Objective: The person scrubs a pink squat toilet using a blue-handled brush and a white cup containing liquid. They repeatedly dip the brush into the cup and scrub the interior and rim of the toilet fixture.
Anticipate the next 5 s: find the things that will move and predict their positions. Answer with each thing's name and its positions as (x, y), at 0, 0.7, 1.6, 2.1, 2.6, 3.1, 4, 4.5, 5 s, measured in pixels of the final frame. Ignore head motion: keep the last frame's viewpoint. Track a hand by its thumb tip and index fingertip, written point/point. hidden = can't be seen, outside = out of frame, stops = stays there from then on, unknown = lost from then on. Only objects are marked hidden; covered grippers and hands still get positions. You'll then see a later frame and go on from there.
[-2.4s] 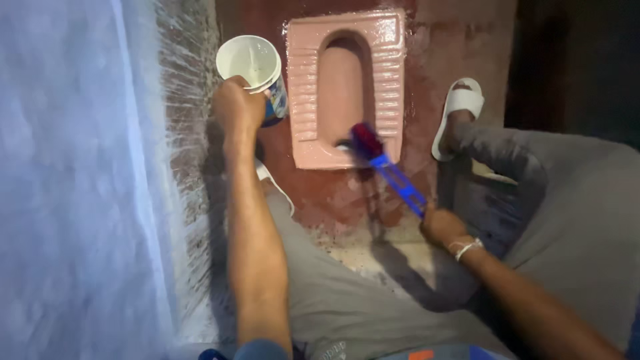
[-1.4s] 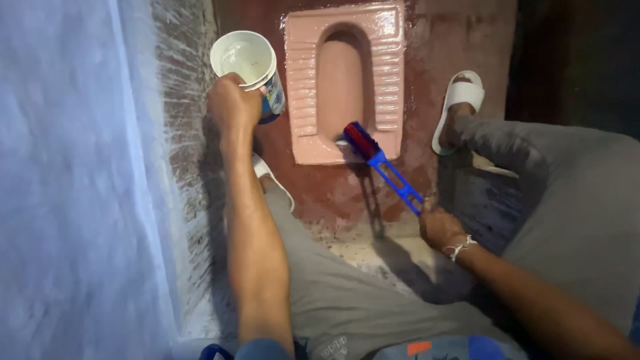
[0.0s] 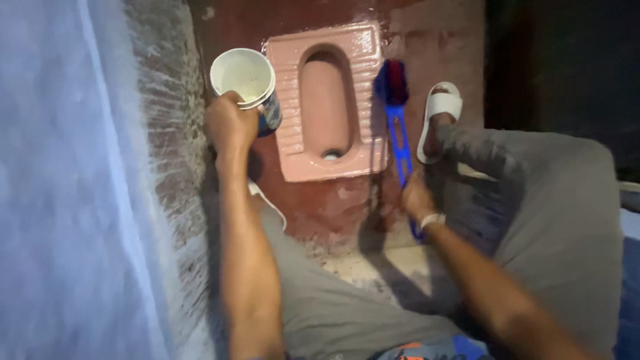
white plastic cup: (246, 84) (267, 79) (272, 79) (273, 76) (268, 74) (261, 76) (247, 73) stops
blue-handled toilet brush: (399, 135) (380, 137) (381, 95) (369, 107) (341, 88) (362, 93) (306, 102) (314, 112) (317, 144)
left hand: (260, 108)/(244, 104) (270, 105)/(261, 97) (277, 107)/(263, 99) (278, 107)/(263, 99) (273, 105)/(261, 97) (266, 104)/(255, 95) (261, 98)/(246, 91) stops
right hand: (401, 192)/(419, 173) (394, 180)/(399, 172) (383, 152)/(399, 139) (381, 162)/(393, 143) (352, 138)/(363, 124) (368, 141)/(377, 132) (330, 147)/(337, 132) (324, 159)/(334, 151) (318, 184)/(324, 180)

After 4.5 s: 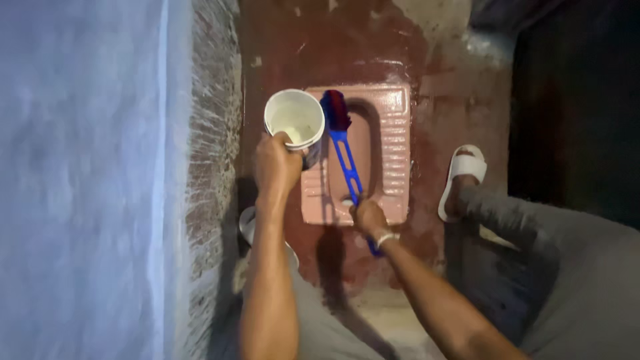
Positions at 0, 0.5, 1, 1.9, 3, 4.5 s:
blue-handled toilet brush: (345, 158) (343, 188) (344, 191) (343, 195) (344, 203) (343, 205)
right hand: (349, 205)/(359, 198) (340, 229)/(345, 224) (345, 225)/(342, 233) (342, 220)/(341, 232) (343, 240)/(344, 253) (344, 238)/(342, 250)

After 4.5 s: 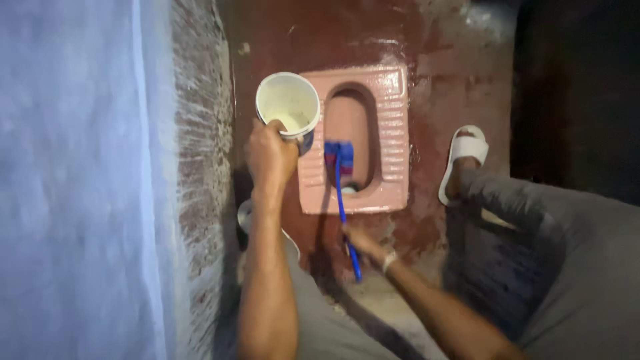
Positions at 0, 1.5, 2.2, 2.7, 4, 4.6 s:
white plastic cup: (288, 108) (270, 112) (265, 112) (267, 117) (272, 116) (272, 115)
blue-handled toilet brush: (340, 194) (332, 175) (338, 172) (348, 201) (409, 187) (415, 182)
left hand: (295, 134)/(284, 130) (283, 141)/(267, 136) (276, 139)/(262, 135) (279, 140)/(266, 138) (285, 143)/(268, 135) (284, 141)/(270, 135)
right hand: (342, 227)/(341, 240) (362, 241)/(370, 217) (365, 231)/(369, 214) (396, 263)/(398, 232) (458, 208)/(466, 199) (463, 209)/(459, 189)

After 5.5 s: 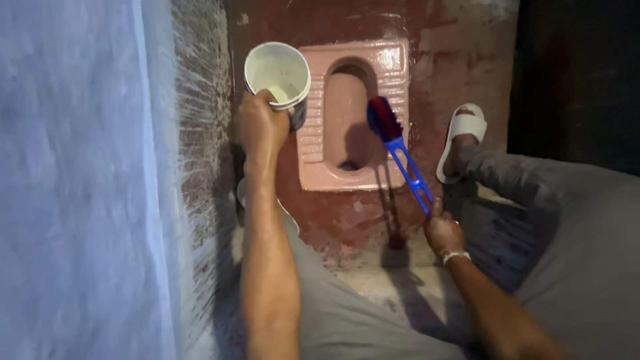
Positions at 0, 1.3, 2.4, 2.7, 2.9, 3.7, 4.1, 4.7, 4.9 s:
white plastic cup: (278, 79) (280, 77) (281, 79) (281, 80) (277, 79) (279, 76) (283, 76) (317, 61) (322, 58)
blue-handled toilet brush: (403, 157) (406, 113) (369, 94) (326, 99) (367, 99) (401, 130) (389, 168) (434, 43) (431, 42)
left hand: (287, 106)/(275, 98) (290, 108)/(276, 102) (289, 107)/(276, 101) (290, 110)/(276, 102) (286, 109)/(272, 101) (289, 106)/(275, 99) (286, 104)/(276, 96) (323, 91)/(308, 80) (328, 81)/(312, 75)
right hand: (428, 219)/(437, 198) (413, 182)/(429, 161) (380, 151)/(390, 139) (350, 157)/(360, 143) (384, 158)/(390, 154) (434, 151)/(439, 147) (438, 199)/(438, 189) (465, 105)/(470, 91) (458, 106)/(463, 85)

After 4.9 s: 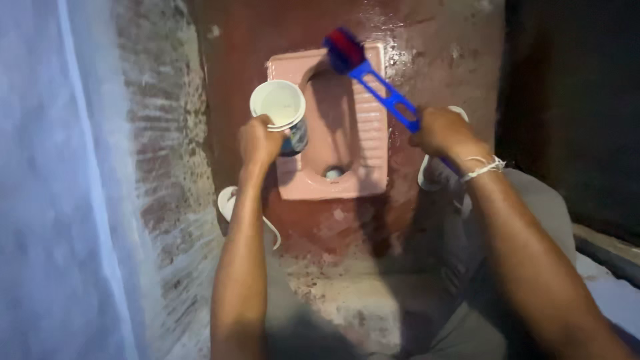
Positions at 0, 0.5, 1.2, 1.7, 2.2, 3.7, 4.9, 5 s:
white plastic cup: (280, 112) (260, 103) (262, 101) (262, 101) (261, 95) (304, 65) (265, 81) (260, 87)
blue-handled toilet brush: (379, 86) (397, 106) (397, 109) stops
left hand: (288, 131)/(274, 128) (267, 122)/(254, 117) (268, 117)/(254, 112) (268, 114)/(252, 108) (259, 104)/(250, 99) (303, 69)/(297, 64) (268, 95)/(254, 90) (259, 100)/(250, 95)
right hand: (412, 144)/(418, 121) (441, 159)/(442, 142) (437, 174)/(444, 154) (438, 178)/(442, 156) (440, 174)/(442, 153) (436, 162)/(435, 160) (437, 162)/(435, 153) (435, 162)/(434, 153)

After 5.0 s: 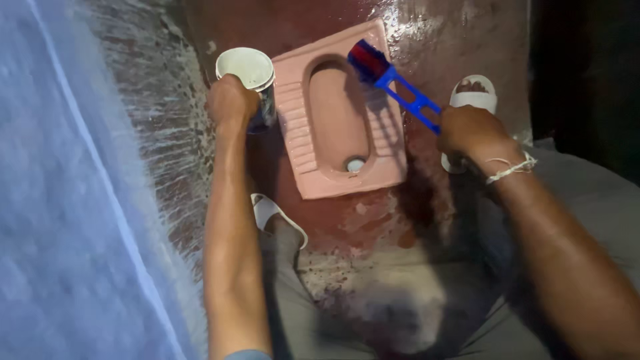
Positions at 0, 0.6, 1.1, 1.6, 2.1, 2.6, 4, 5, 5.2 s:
white plastic cup: (247, 79) (249, 103) (243, 126) (247, 153) (251, 170) (254, 186) (270, 218) (290, 224) (301, 227)
blue-handled toilet brush: (398, 87) (403, 86) (401, 91) (400, 92) (402, 92) (406, 94) (407, 100) (406, 104) (408, 105)
left hand: (248, 94)/(238, 88) (245, 108)/(236, 105) (246, 139)/(233, 136) (250, 167)/(236, 165) (250, 183)/(242, 180) (251, 203)/(245, 197) (253, 224)/(251, 224) (271, 227)/(269, 228) (282, 234)/(280, 232)
right hand: (449, 146)/(449, 133) (458, 159)/(457, 136) (459, 164)/(459, 140) (456, 142)/(459, 131) (456, 142)/(462, 123) (457, 143)/(461, 125) (456, 155)/(464, 130) (450, 150)/(460, 133) (450, 153)/(460, 134)

